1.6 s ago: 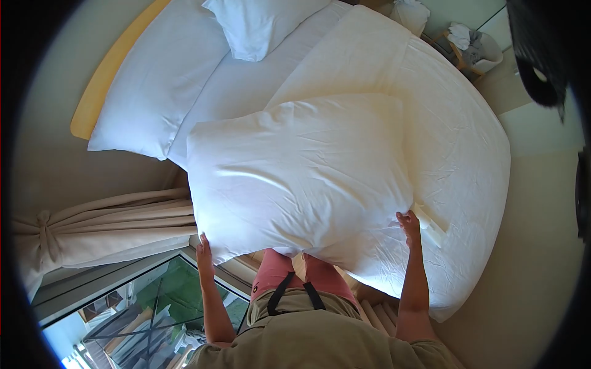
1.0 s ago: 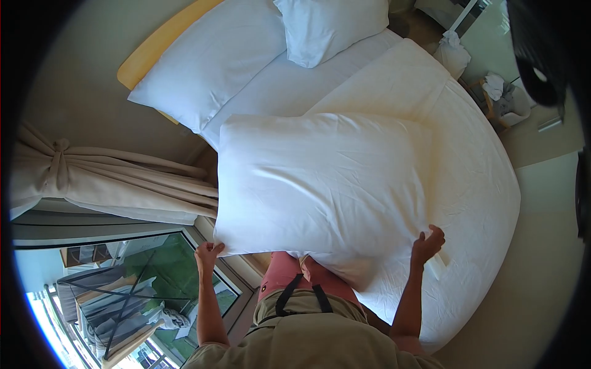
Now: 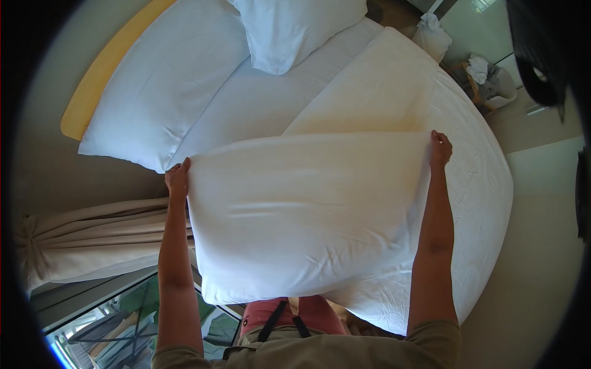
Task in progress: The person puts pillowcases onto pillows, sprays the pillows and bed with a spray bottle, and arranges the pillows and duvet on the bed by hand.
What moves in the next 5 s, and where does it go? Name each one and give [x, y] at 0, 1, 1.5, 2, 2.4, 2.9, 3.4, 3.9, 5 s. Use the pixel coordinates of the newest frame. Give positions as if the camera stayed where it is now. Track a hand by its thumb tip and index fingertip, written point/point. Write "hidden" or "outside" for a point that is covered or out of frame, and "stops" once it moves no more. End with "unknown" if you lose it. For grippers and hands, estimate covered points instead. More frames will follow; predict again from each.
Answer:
white pillow: [309, 210] [308, 204] [313, 163] [308, 215] [314, 230] [319, 229] [204, 127] [188, 93] [208, 100]
left hand: [188, 153]/[191, 162] [215, 294]/[213, 283] [123, 210]/[119, 197] [156, 259]/[177, 249] [186, 210]/[180, 201] [313, 182]/[294, 187] [103, 118]/[115, 142] [115, 74]/[112, 94] [171, 23]/outside
right hand: [432, 128]/[432, 132] [408, 260]/[398, 260] [510, 160]/[489, 146] [443, 209]/[438, 198] [413, 232]/[411, 221] [387, 281]/[376, 264] [292, 148]/[266, 139] [243, 95]/[222, 88] [297, 60]/[294, 67]

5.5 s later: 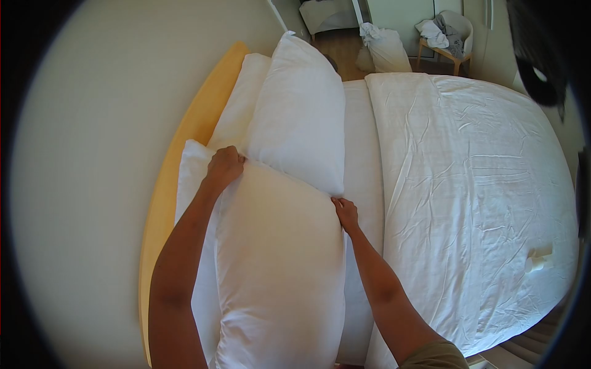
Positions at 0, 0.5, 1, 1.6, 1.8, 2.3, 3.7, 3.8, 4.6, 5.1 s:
white pillow: [282, 268] [298, 229] [298, 229] [298, 229] [298, 229] [298, 229] [298, 229] [298, 229] [277, 265] [284, 264]
white pillow: [300, 115] [312, 114] [309, 108] [313, 105] [302, 108] stops
white pillow: [240, 101] [240, 101] [240, 101] [240, 101] [240, 101] [250, 81] [241, 100] stops
left hand: [242, 151]/[235, 155] [285, 63]/[276, 73] [271, 58]/[272, 67] [276, 59]/[276, 69] [268, 63]/[270, 75] [242, 74]/[235, 82] [267, 86]/[261, 98] [251, 117]/[244, 128] [240, 138]/[235, 154] [256, 156]/[250, 161]
right hand: [334, 195]/[338, 199] [374, 190]/[381, 176] [374, 190]/[380, 175] [374, 189]/[379, 176] [373, 188]/[378, 175] [374, 189]/[378, 176] [374, 190]/[379, 176] [374, 190]/[379, 177] [322, 307]/[327, 296] [334, 189]/[326, 195]

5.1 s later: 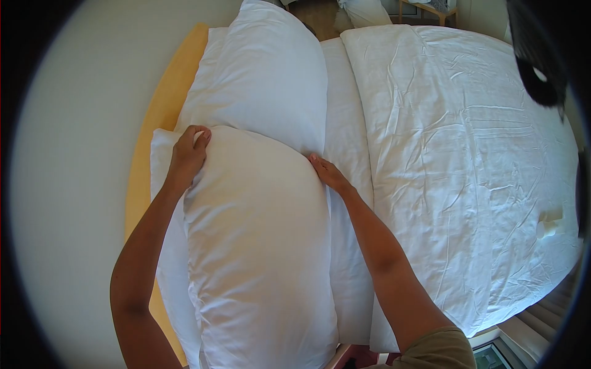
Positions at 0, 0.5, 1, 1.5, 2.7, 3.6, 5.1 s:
white pillow: [260, 244] [254, 245] [223, 295] [255, 285] [263, 271] [259, 293] [259, 293]
white duvet: [466, 171] [466, 171] [466, 171] [466, 171] [466, 171] [510, 213] [480, 199]
left hand: [207, 128]/[205, 135] [200, 123]/[196, 135] outside outside [197, 148]/[183, 152] [393, 335]/[378, 334] [332, 339]/[340, 332]
right hand: [311, 153]/[304, 160] [302, 150]/[309, 169] [190, 135]/[202, 132] [156, 140]/[155, 127] [307, 346]/[310, 320] [491, 329]/[487, 324] [349, 343]/[335, 337]

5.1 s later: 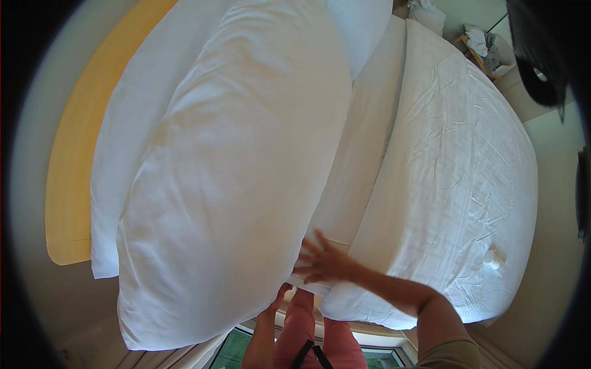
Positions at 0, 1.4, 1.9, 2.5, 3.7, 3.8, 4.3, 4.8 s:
white pillow: [235, 175] [233, 170] [237, 151] [245, 167] [254, 168] [259, 170] [253, 161] [252, 156]
white pillow: [139, 115] [139, 115] [144, 95] [162, 61] stops
left hand: [273, 276]/[282, 270] [124, 293]/[132, 276] [91, 227]/[86, 214] [82, 199]/[80, 174] [324, 168]/[324, 153] [329, 154]/[328, 140] [321, 138]/[324, 128] [275, 264]/[271, 254]
right hand: [305, 281]/[290, 269] [281, 283]/[275, 280] [263, 263]/[275, 250] [278, 278]/[266, 280] [271, 282]/[265, 282] [271, 280]/[264, 280] [265, 278]/[257, 273] [269, 279]/[264, 275]

